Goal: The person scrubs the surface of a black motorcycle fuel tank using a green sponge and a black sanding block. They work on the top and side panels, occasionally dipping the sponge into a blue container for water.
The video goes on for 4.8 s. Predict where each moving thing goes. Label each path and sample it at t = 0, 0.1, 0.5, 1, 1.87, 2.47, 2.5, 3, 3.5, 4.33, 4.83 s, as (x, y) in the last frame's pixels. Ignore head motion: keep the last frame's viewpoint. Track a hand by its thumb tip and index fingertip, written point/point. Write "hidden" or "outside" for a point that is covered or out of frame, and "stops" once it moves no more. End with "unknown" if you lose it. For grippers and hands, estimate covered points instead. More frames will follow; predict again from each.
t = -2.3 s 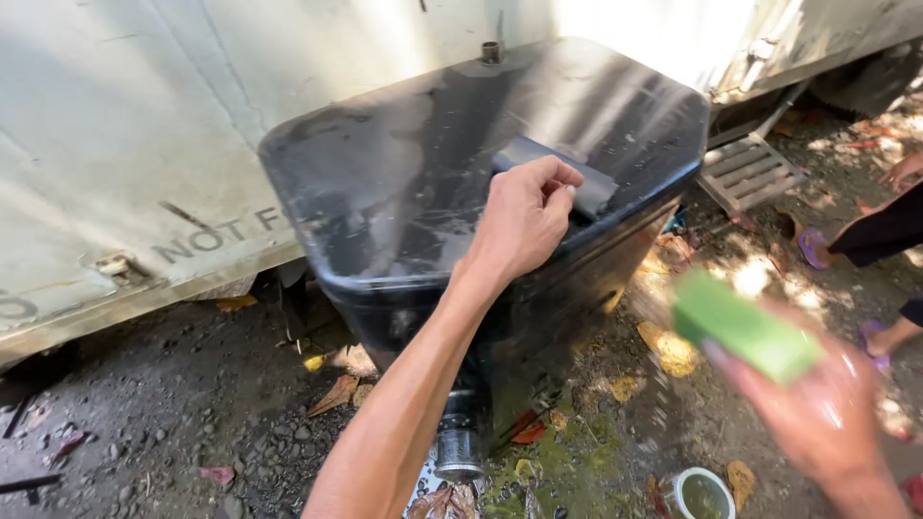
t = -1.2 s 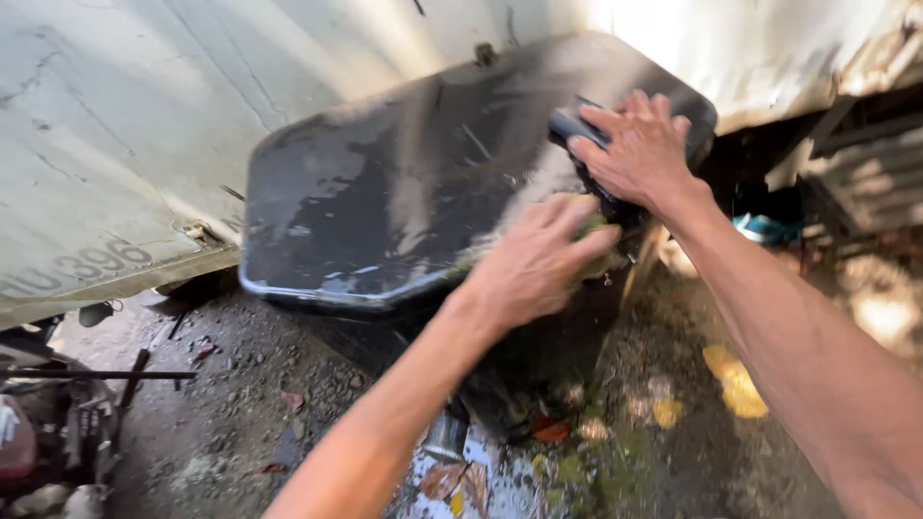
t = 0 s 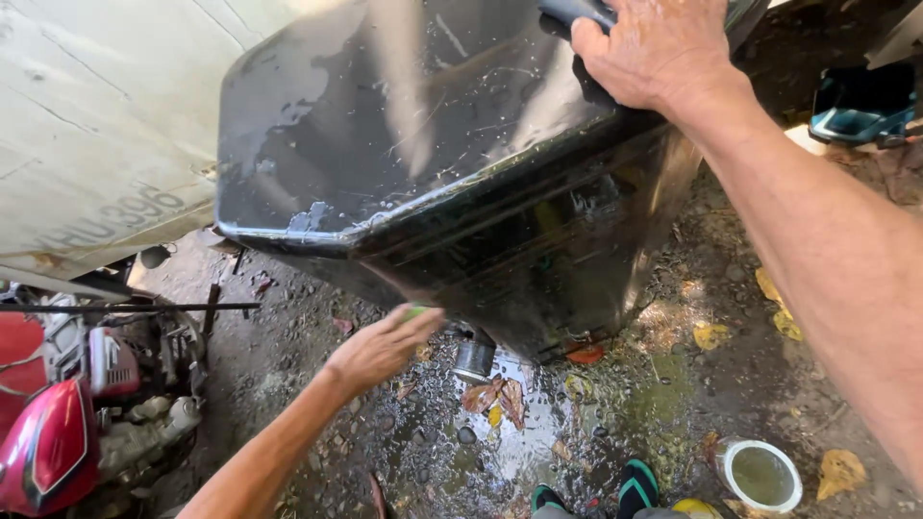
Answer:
green sponge: (418, 311) (333, 309) (264, 133) (339, 122) (334, 126) (331, 128) (330, 129) (331, 128) (331, 128) (344, 125) (348, 135)
black sanding block: (577, 3) (576, 3) outside (557, 239) (502, 261) (590, 237) (575, 237) (500, 265) (590, 221) (573, 234) (450, 269)
left hand: (385, 356)/(425, 333) (329, 342)/(361, 322) (276, 150)/(259, 101) (364, 143)/(344, 75) unknown

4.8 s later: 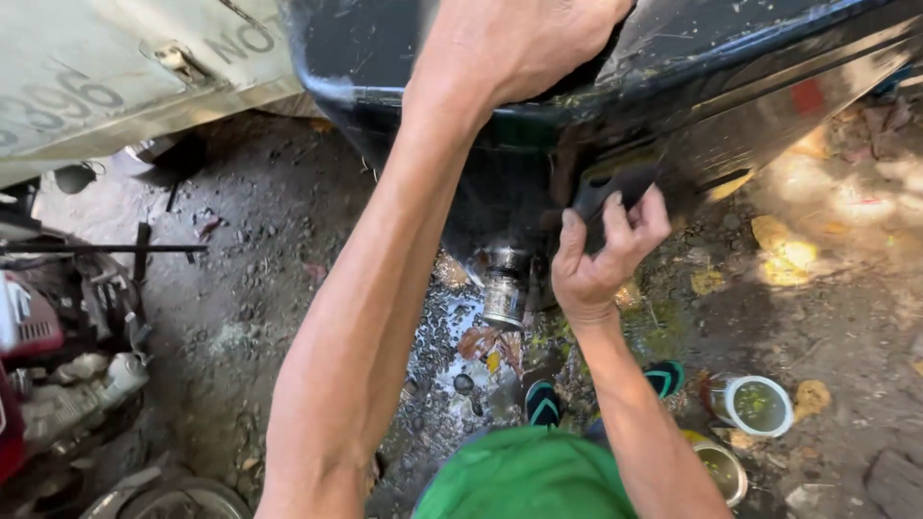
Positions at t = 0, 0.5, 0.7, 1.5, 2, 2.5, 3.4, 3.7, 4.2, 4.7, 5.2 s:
black sanding block: (611, 187) (601, 199) (581, 220) (753, 167) (688, 186) (685, 179) (784, 142) (702, 183) (698, 183) (769, 136) (842, 97)
right hand: (567, 216)/(610, 196) (573, 229)/(602, 214) (557, 241)/(584, 231) (746, 165)/(756, 171) (681, 185)/(703, 180) (677, 181)/(701, 173) (776, 141)/(802, 134) (683, 183)/(722, 170) (687, 180)/(713, 176) (775, 132)/(796, 136) (854, 92)/(868, 100)

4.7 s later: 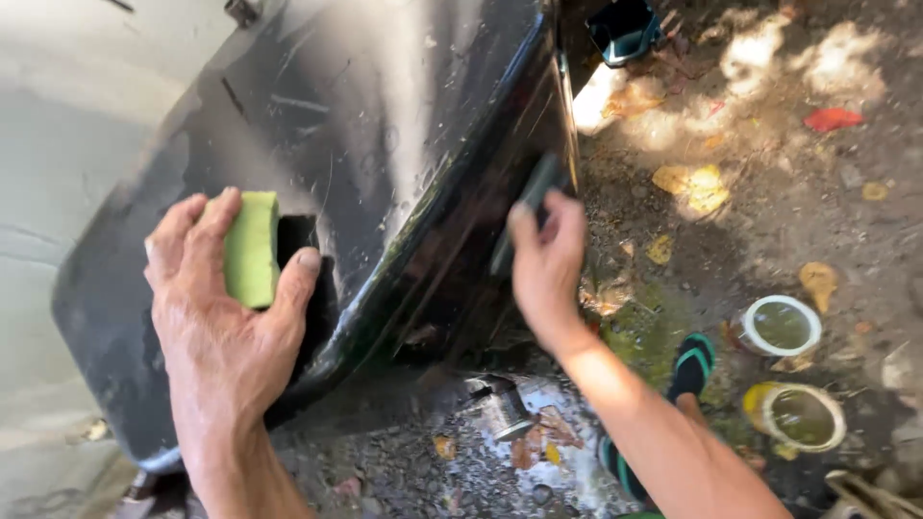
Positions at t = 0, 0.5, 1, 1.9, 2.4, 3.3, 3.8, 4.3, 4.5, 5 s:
green sponge: (252, 248) (247, 245) (243, 247) (242, 244) (240, 250) (562, 185) (476, 370) (341, 291) (238, 231) (258, 222)
black sanding block: (525, 213) (541, 166) (508, 259) (474, 337) (521, 249) (587, 313) (570, 335) (464, 361) (523, 240) (553, 176)
left hand: (305, 258)/(235, 197) (302, 256)/(229, 193) (295, 260)/(227, 191) (297, 255)/(225, 190) (284, 263)/(224, 194) (560, 242)/(573, 210) (457, 436)/(494, 394) unknown
right hand: (522, 213)/(544, 199) (539, 165)/(562, 153) (496, 266)/(522, 242) (462, 346)/(480, 323) (514, 253)/(533, 232) (582, 308)/(583, 306) (569, 336)/(571, 335) (460, 366)/(474, 333) (513, 247)/(537, 228) (541, 186)/(563, 171)

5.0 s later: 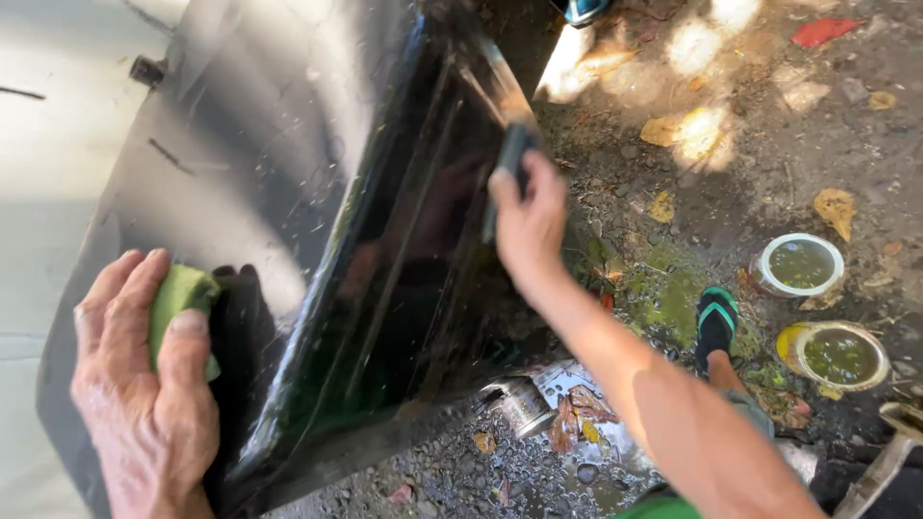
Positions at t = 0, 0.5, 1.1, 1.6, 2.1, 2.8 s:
black sanding block: (508, 176) (510, 153) (474, 233) (500, 153) (513, 144) (488, 227)
right hand: (496, 190)/(519, 167) (505, 159)/(524, 136) (463, 231)/(492, 192) (494, 156)/(510, 129) (506, 153)/(527, 132) (480, 227)/(508, 195)

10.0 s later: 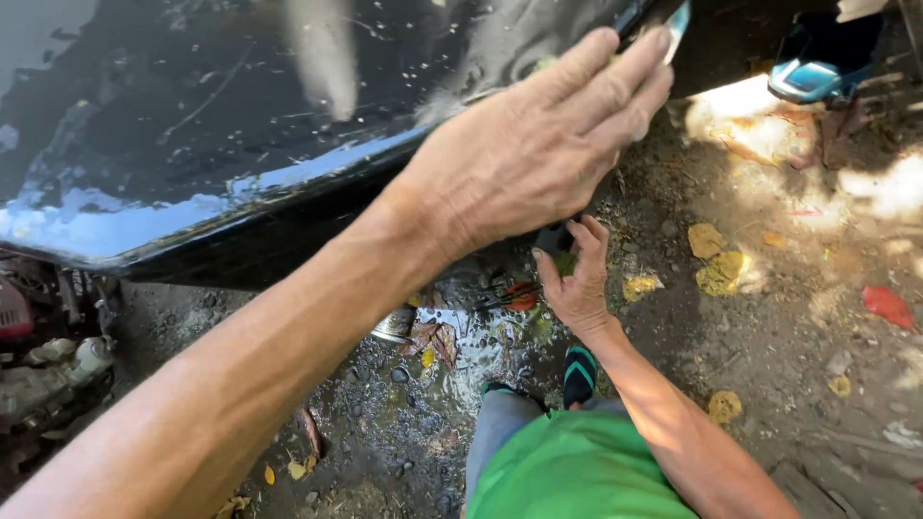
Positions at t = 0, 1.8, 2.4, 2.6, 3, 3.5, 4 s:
green sponge: hidden hidden hidden hidden (137, 69) (317, 14) (313, 39)
black sanding block: (557, 238) (584, 155) (553, 194) (553, 204) (569, 229) (530, 254) (488, 320)
left hand: (614, 155)/(673, 78) (108, 102)/(109, 140) unknown
right hand: (540, 254)/(570, 227) (540, 199)/(584, 174) (524, 212)/(561, 194) (527, 221)/(562, 207) (561, 242)/(590, 214) (513, 284)/(549, 240) (507, 360)/(480, 301)

